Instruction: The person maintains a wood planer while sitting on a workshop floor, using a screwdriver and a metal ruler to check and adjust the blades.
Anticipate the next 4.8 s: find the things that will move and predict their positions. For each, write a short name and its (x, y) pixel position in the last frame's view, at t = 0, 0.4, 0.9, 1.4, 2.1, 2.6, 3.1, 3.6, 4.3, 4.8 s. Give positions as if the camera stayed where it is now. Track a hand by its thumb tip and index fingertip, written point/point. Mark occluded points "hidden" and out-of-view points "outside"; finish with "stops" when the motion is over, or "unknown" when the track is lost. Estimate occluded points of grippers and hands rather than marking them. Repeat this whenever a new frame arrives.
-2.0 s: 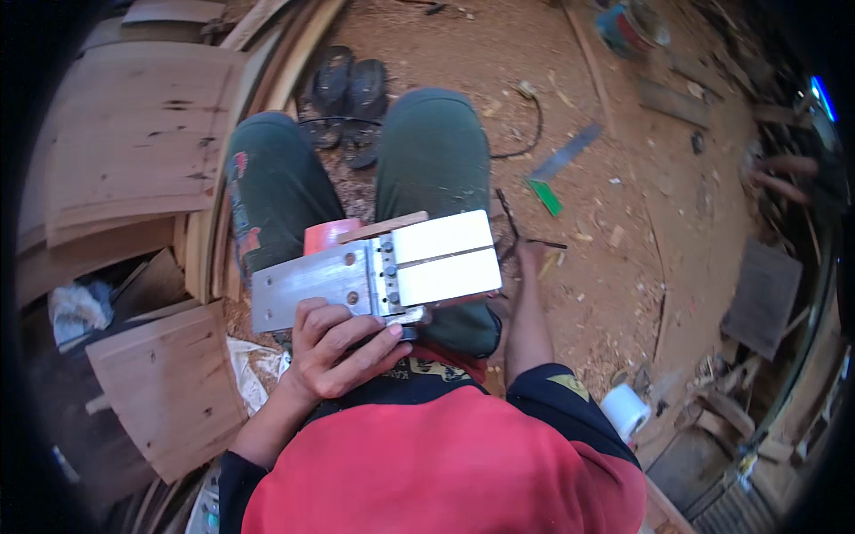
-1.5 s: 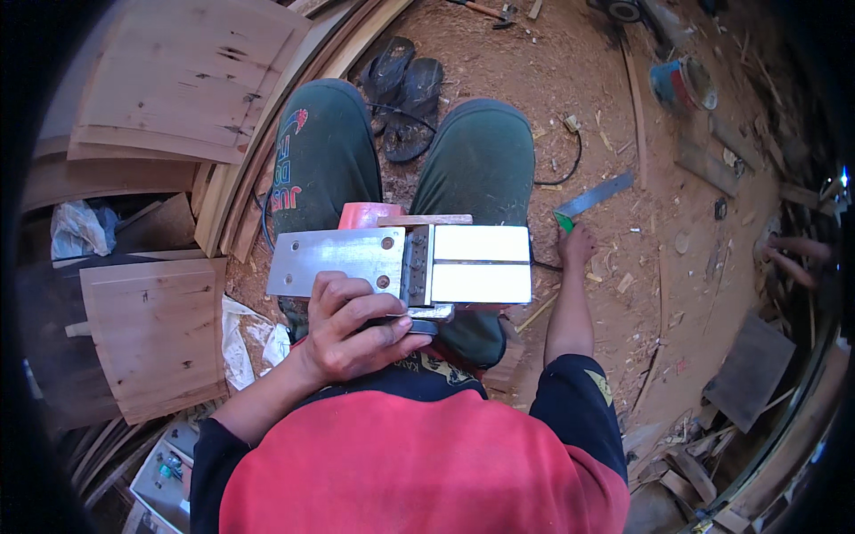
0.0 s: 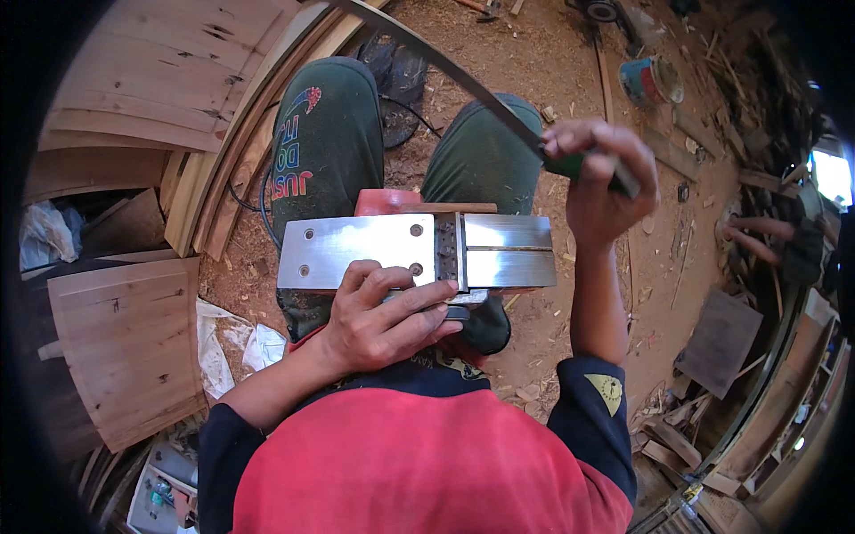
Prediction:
metal square ruler with green handle: (468, 83) (425, 135) stops
left hand: (447, 325)/(434, 313) (447, 321)/(435, 311) (447, 322)/(434, 310) (444, 322)/(432, 316) (446, 319)/(433, 313) (443, 318)/(432, 311) (444, 325)/(453, 308) (437, 329)/(454, 315) (441, 329)/(450, 315) (442, 327)/(446, 317)
right hand: (594, 170)/(589, 125) (533, 87)/(530, 82) (469, 215)/(464, 206) (467, 218)/(465, 209) (467, 220)/(462, 209) (468, 221)/(459, 209) (459, 225)/(456, 215) (456, 285)/(456, 265) (462, 247)/(460, 231) (459, 252)/(452, 240)

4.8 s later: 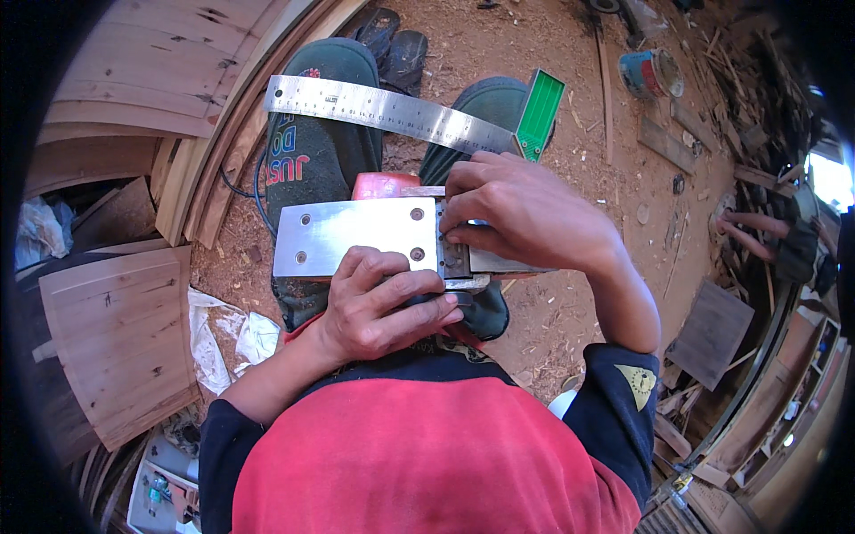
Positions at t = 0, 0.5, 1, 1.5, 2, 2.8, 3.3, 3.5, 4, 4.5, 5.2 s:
metal square ruler with green handle: (421, 119) (421, 119) (421, 119) (421, 119) (428, 127) (361, 152) (361, 152) (361, 152) (361, 151) (416, 121) (452, 201)
right hand: (461, 238)/(453, 226) (466, 239)/(454, 227) (460, 211)/(456, 199) (455, 212)/(463, 198) (521, 111)/(541, 77) (462, 272)/(458, 268) (475, 270)/(453, 262) (472, 270)/(444, 261) (473, 149)/(469, 104) (551, 92)/(550, 73) (629, 146)/(611, 127)

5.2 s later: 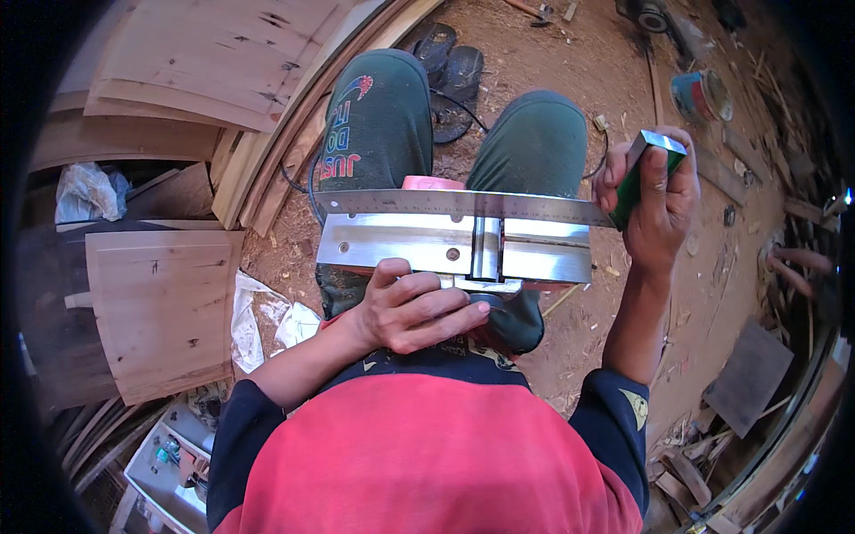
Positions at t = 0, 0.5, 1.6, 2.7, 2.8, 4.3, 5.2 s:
metal square ruler with green handle: (492, 206) (486, 201) (485, 200) (487, 201) (487, 202) (489, 202) (478, 254)
right hand: (658, 152)/(642, 135) (635, 149)/(621, 135) (629, 151)/(620, 134) (633, 151)/(622, 136) (633, 151)/(622, 136) (637, 155)/(629, 132) (661, 219)/(646, 188)

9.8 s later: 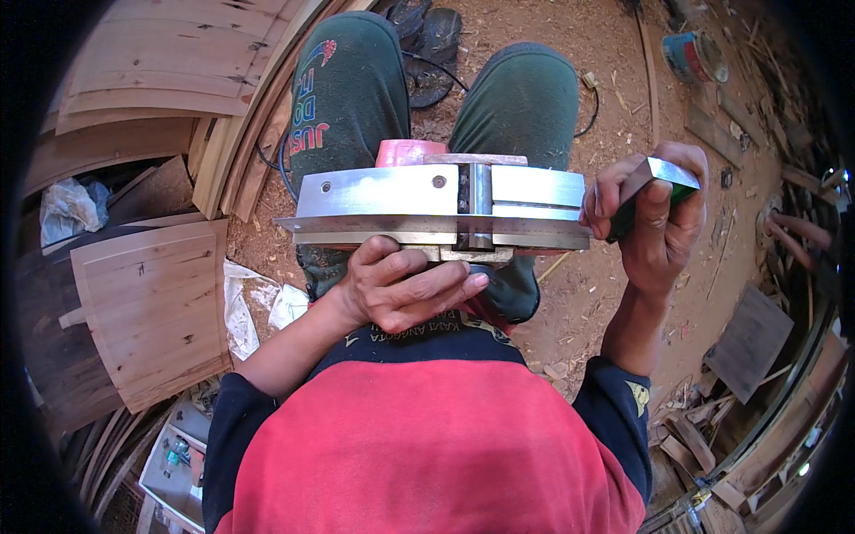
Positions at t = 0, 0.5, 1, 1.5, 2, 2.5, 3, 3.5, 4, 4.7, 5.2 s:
metal square ruler with green handle: (468, 226) (470, 224) (469, 224) (469, 223) (468, 222) (473, 169) (465, 162) stops
right hand: (664, 192)/(647, 158) (664, 191)/(646, 156) (662, 189)/(645, 155) (663, 189)/(646, 155) (665, 187)/(648, 154) (661, 122)/(643, 93) (642, 102)/(627, 80) (636, 102)/(621, 81) unknown

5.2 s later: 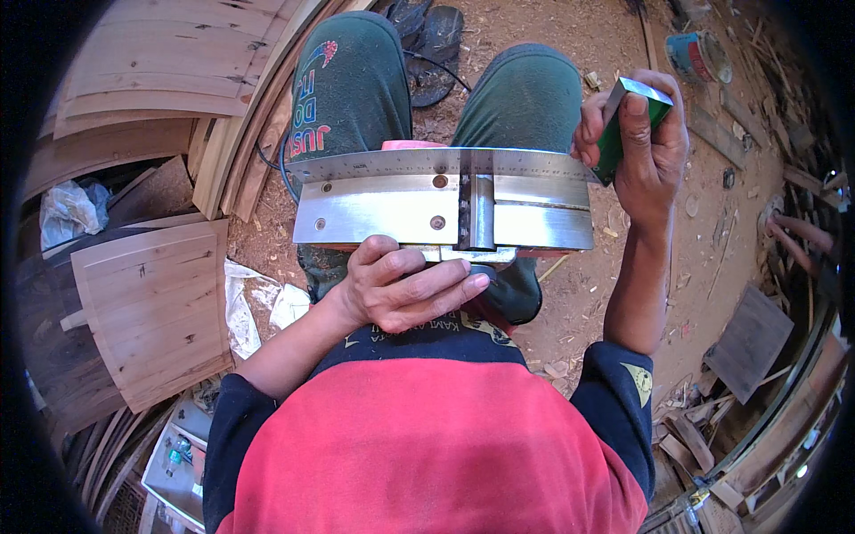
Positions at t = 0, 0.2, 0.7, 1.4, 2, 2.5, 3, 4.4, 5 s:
metal square ruler with green handle: (468, 162) (468, 162) (469, 152) (456, 88) stops
right hand: (634, 102)/(619, 82) (634, 104)/(621, 83) (644, 96)/(625, 78) (605, 50)/(620, 25) (507, 170)/(472, 171) (517, 177)/(479, 172) (513, 175)/(474, 170) (490, 171)/(490, 167) (569, 71)/(598, 31)

